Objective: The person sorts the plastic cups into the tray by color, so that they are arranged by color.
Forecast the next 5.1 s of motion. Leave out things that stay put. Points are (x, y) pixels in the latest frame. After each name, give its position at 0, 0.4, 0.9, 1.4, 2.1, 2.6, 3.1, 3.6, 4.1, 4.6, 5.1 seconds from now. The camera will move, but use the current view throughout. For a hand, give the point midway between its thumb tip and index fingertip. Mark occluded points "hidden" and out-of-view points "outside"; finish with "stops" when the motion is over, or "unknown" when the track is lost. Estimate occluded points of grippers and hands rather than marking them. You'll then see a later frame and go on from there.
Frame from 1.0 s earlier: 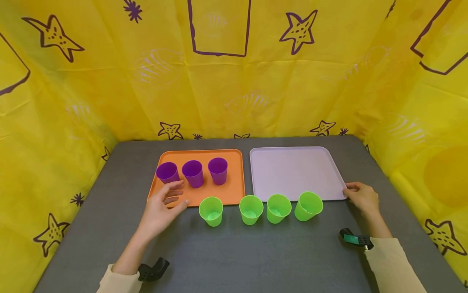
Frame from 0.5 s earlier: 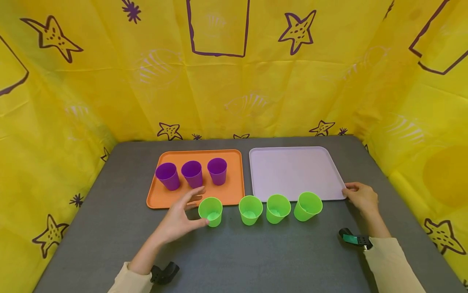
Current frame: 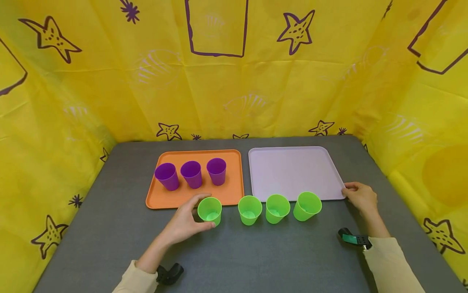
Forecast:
green plastic cup: (210, 212) (210, 211) (216, 195) (228, 175) (247, 162) (256, 163) (261, 164) (262, 165) stops
left hand: (209, 212) (211, 212) (215, 196) (227, 176) (247, 163) (255, 162) (261, 164) (262, 165) (263, 165) (260, 162) (253, 165)

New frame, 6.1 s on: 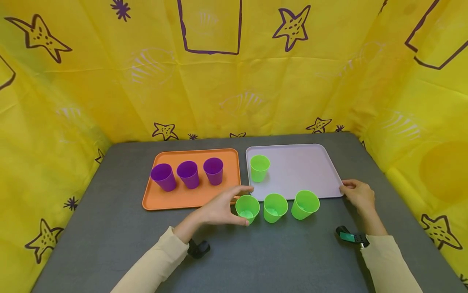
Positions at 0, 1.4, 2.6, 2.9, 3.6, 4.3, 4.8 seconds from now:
green plastic cup: (247, 209) (251, 190) (284, 167) (286, 162) (284, 159) (288, 161) (286, 165)
left hand: (249, 207) (254, 193) (287, 164) (290, 158) (286, 155) (290, 158) (287, 162)

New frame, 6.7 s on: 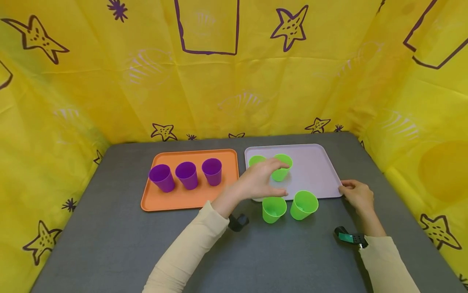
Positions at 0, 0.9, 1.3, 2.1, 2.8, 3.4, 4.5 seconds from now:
green plastic cup: (273, 209) (273, 209) (274, 207) (283, 186) (302, 168) (311, 166) (316, 163)
left hand: (286, 181) (275, 208) (275, 208) (284, 187) (303, 168) (313, 162) (317, 162)

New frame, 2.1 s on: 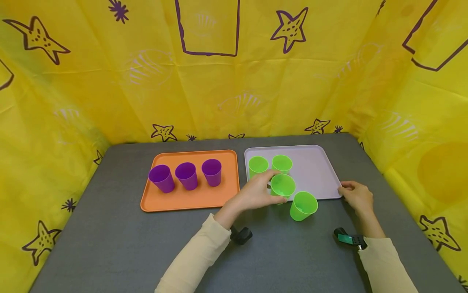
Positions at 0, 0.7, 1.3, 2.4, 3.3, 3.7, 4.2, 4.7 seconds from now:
green plastic cup: (282, 187) (301, 169) (311, 167) (316, 164) (308, 167) stops
left hand: (284, 188) (303, 169) (313, 163) (317, 162) (308, 165) (309, 160) (318, 171) (321, 192)

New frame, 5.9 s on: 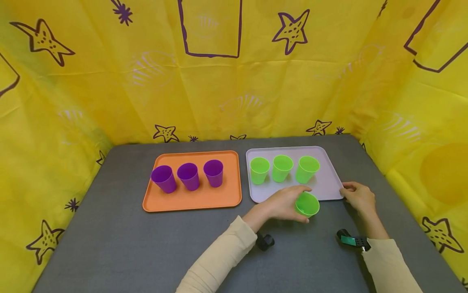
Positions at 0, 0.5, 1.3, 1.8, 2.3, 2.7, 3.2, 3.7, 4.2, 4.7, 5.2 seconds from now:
green plastic cup: (306, 206) (310, 202) (333, 185) (333, 181) (334, 178) (333, 178) (333, 177) (332, 173) (331, 170) stops
left hand: (309, 207) (310, 206) (333, 187) (331, 183) (331, 181) (329, 182) (326, 186) (326, 183) (327, 181) (328, 178) (329, 177)

